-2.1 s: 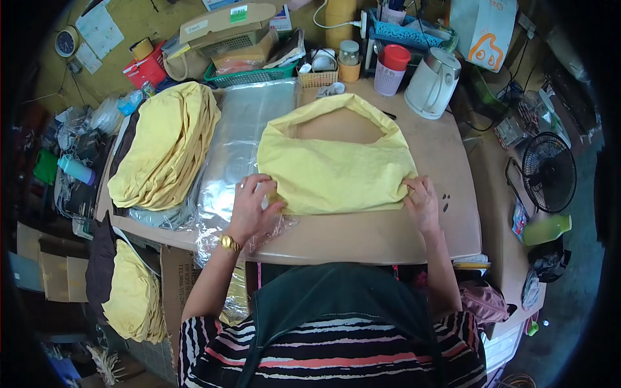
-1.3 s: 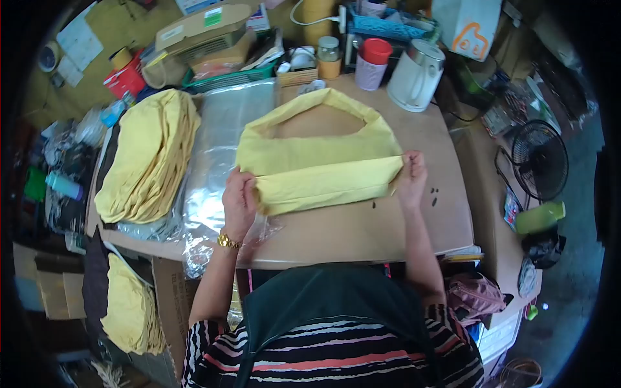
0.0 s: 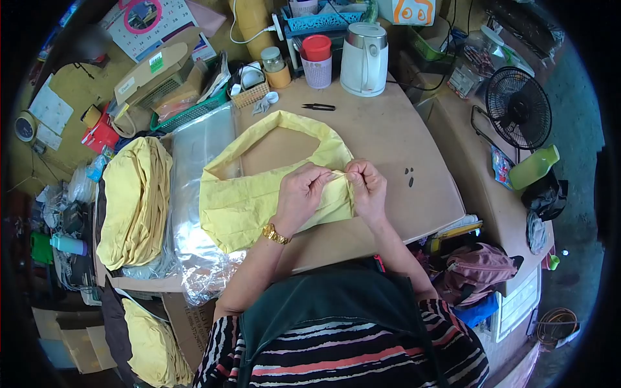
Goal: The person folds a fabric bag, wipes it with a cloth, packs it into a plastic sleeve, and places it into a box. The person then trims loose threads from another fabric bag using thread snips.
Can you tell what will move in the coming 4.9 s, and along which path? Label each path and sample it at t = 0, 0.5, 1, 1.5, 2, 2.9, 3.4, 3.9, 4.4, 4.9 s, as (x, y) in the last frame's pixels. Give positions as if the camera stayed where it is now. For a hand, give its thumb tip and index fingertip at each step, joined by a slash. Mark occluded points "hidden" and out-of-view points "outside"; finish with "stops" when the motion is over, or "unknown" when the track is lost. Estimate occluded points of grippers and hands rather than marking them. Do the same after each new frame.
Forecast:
yellow fabric shoulder bag: (270, 192) (266, 192) (275, 189) (292, 190) (293, 180) (283, 201) (291, 194) (295, 189) (296, 198) (298, 190)
left hand: (330, 175)/(328, 174) (330, 169)/(325, 166) (334, 205)/(324, 182) (247, 204)/(245, 216) (260, 221)/(263, 222) (227, 216)/(231, 215) (217, 205)/(211, 209) (255, 241)/(260, 247) (228, 248)/(213, 252) (246, 229)/(248, 231)
right hand: (347, 172)/(350, 176) (344, 207)/(344, 212) (356, 171)/(362, 172) (339, 153)/(348, 142) (245, 172)/(254, 171) (332, 187)/(344, 170) (395, 154)/(401, 164) (376, 188)/(376, 193) (386, 206)/(399, 184) (379, 193)/(375, 192)

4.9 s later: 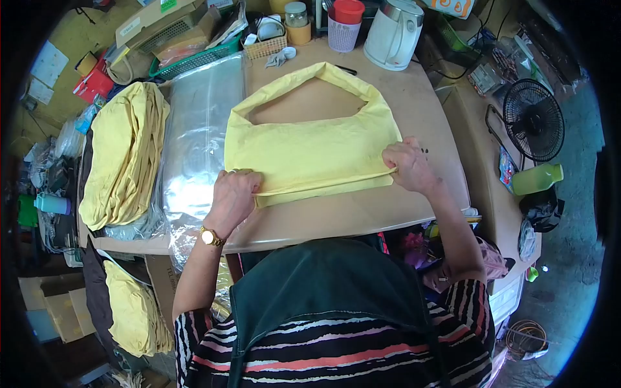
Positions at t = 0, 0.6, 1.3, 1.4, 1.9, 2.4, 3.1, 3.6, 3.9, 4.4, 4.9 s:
yellow fabric shoulder bag: (312, 151) (313, 147) (314, 169) (313, 171) (311, 167) (311, 170) (316, 161) (312, 158) (310, 158) (315, 177) (310, 165)
left hand: (250, 189)/(251, 191) (277, 202)/(275, 177) (296, 195)/(266, 164) (294, 193)/(262, 165) (284, 173)/(257, 144) (280, 236)/(300, 200) (294, 210)/(298, 193) (258, 212)/(259, 207) (304, 187)/(286, 155) (248, 113)/(273, 125) (221, 141)/(229, 134)
right hand: (396, 168)/(394, 166) (390, 143)/(397, 130) (350, 177)/(359, 147) (350, 181)/(360, 150) unknown

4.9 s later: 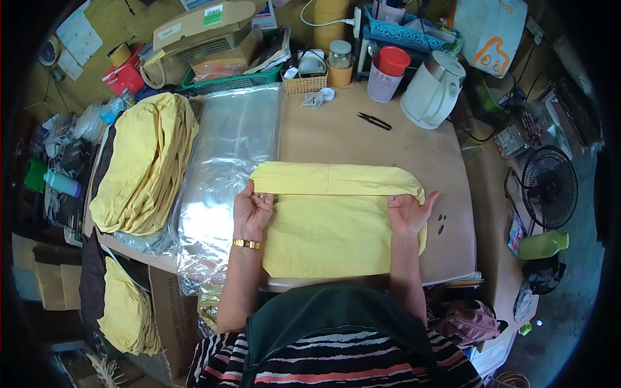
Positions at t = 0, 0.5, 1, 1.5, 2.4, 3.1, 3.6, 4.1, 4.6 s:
yellow fabric shoulder bag: (334, 221) (341, 216) (340, 218) (339, 232) (365, 235) (348, 223) (352, 219) (352, 219) (331, 217)
small grey wiping cloth: (312, 99) (312, 99) (312, 99) (312, 99) (312, 99) (312, 99) (312, 99) (312, 99) (309, 75)
left hand: (248, 179)/(257, 173) (343, 234)/(333, 199) (403, 232)/(412, 207) (389, 236)/(401, 219) (340, 296)/(359, 258) (303, 293)/(318, 261) (211, 261)/(207, 261) (296, 278)/(295, 270) (333, 262)/(341, 230)
right hand: (439, 191)/(405, 168) (344, 250)/(345, 217) (368, 242)/(384, 213) (385, 265)/(400, 239) (382, 262)/(400, 228) (269, 205)/(271, 170) (223, 254)/(223, 244) (342, 132)/(338, 125) (316, 86)/(318, 83)

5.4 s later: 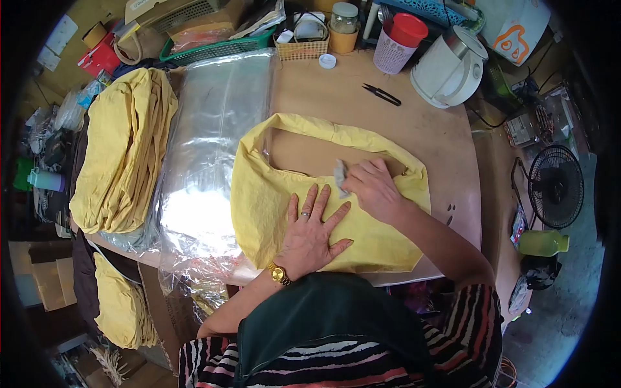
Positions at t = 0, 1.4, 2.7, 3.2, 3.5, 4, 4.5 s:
small grey wiping cloth: (342, 177) (324, 173) (338, 74) (349, 182) (338, 182) (339, 183) (344, 185)
right hand: (353, 189)/(350, 187) (335, 177)/(331, 178) (338, 72)/(339, 70) (355, 184)/(351, 186) stops

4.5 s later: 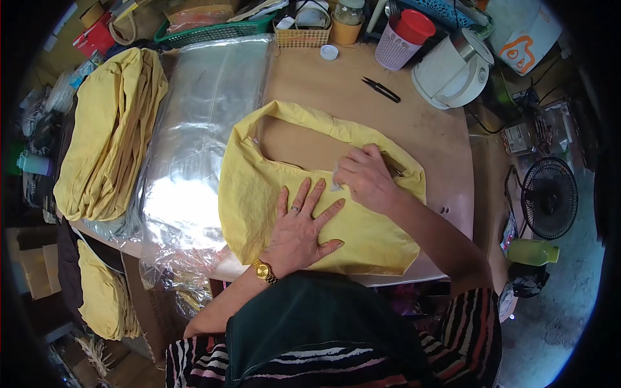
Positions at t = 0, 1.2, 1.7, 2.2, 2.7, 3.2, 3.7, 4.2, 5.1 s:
yellow fabric shoulder bag: hidden (325, 208) (324, 204) (328, 190) (341, 176) stops
small grey wiping cloth: (337, 180) (343, 162) (334, 128) (299, 59) stops
right hand: (344, 180)/(342, 181) (354, 160)/(351, 156) (347, 136)/(342, 127) (364, 215)/(376, 179) (162, 242)/(150, 226) (201, 318)/(192, 312) (199, 279)/(189, 271) (180, 264)/(162, 231) (154, 237)/(151, 206)

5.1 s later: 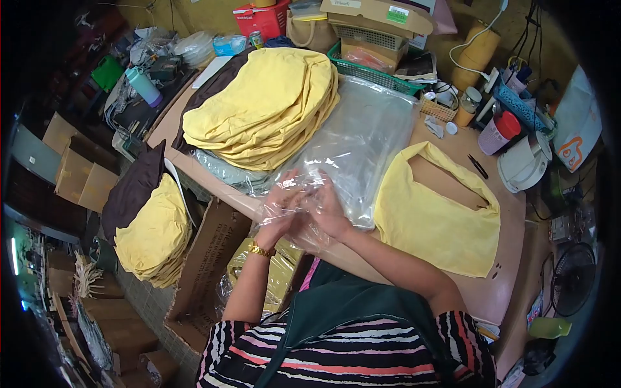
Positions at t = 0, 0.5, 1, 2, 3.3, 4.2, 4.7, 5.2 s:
clear plastic sleeve: (344, 155) (344, 157) (342, 161) (207, 275) (408, 245) (398, 239) (391, 238) (392, 242)
left hand: (303, 196)/(301, 191) (292, 201)/(286, 177) (293, 227)/(297, 229) (64, 283)/(63, 286) (433, 240)/(430, 217) (427, 205)/(424, 208) (407, 202)/(408, 204) (419, 208)/(422, 205)
right hand: (303, 200)/(310, 177) (302, 209)/(299, 190) (292, 212)/(291, 193) (287, 232)/(289, 201) (448, 233)/(452, 233) (465, 225)/(463, 228) (459, 226)/(461, 232) (454, 220)/(462, 212)

